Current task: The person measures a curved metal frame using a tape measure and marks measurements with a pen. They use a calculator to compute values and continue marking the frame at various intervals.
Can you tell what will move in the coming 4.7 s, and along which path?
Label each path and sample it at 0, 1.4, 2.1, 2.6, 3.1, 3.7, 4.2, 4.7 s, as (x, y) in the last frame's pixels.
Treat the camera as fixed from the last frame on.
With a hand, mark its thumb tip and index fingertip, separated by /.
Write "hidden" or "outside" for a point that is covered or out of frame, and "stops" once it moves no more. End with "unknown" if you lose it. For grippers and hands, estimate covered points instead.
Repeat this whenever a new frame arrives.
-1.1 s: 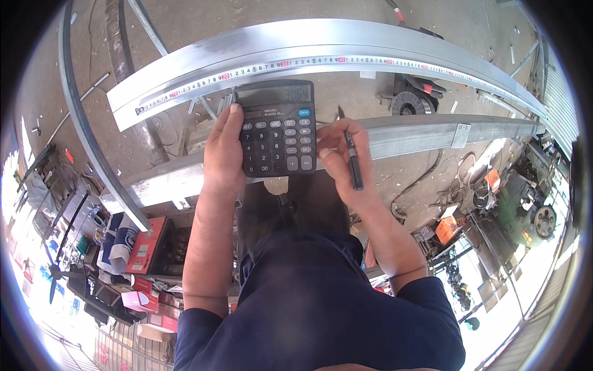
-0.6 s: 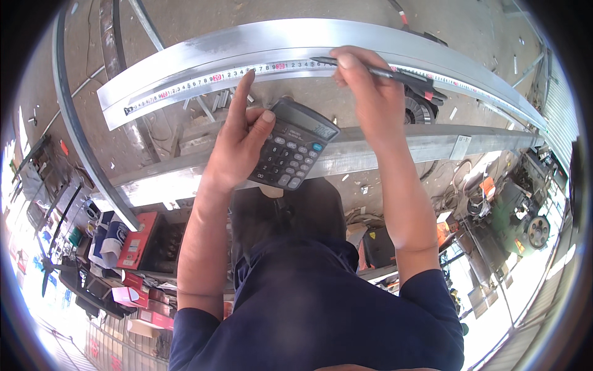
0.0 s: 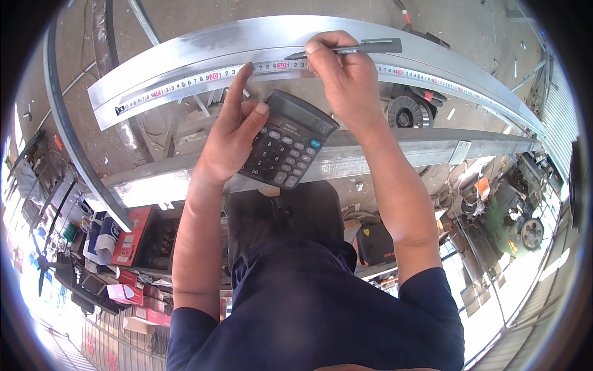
black calculator: (285, 140) (284, 139) (284, 139) (285, 140) (282, 144) (215, 187) (187, 194) (202, 208)
black marker pen: (348, 49) (342, 50) (341, 50) (345, 51) (363, 52) (341, 126) (204, 143) (270, 243)
left hand: (263, 108)/(247, 73) (262, 107)/(248, 72) (262, 108)/(248, 72) (262, 107)/(249, 72) (265, 113)/(253, 71) (187, 163)/(187, 125) (158, 174)/(163, 148) (156, 190)/(170, 177)
right hand: (309, 46)/(307, 52) (302, 48)/(306, 53) (303, 50)/(306, 55) (309, 49)/(310, 51) (331, 43)/(328, 44) (305, 111)/(314, 91) (186, 134)/(185, 113) (244, 242)/(254, 216)

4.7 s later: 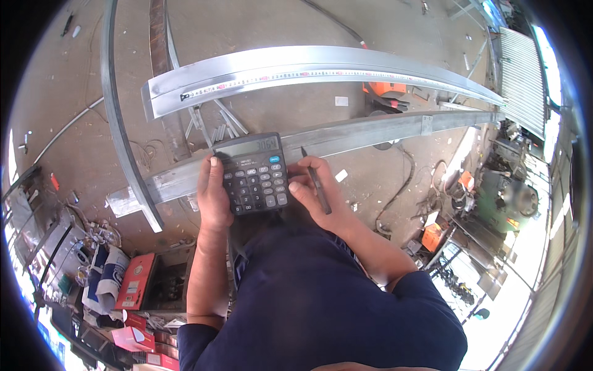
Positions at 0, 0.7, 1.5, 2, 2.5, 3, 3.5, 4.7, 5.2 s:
black calculator: (253, 174) (370, 159) (338, 148) (335, 131) (337, 117) (331, 116) (327, 113) stops
black marker pen: (316, 183) (411, 173) (392, 167) (397, 131) (389, 79) (366, 73) (362, 68) stops
left hand: (214, 159)/(225, 151) (344, 147)/(352, 142) (308, 129)/(316, 127) (305, 111)/(316, 112) (315, 97)/(304, 93) (314, 95)/(296, 85) (311, 91)/(295, 83) stops
right hand: (296, 187)/(301, 164) (396, 182)/(395, 159) (374, 171)/(377, 149) (382, 130)/(381, 114) (379, 72)/(367, 73) (351, 71)/(345, 71) (343, 67)/(340, 70) stops

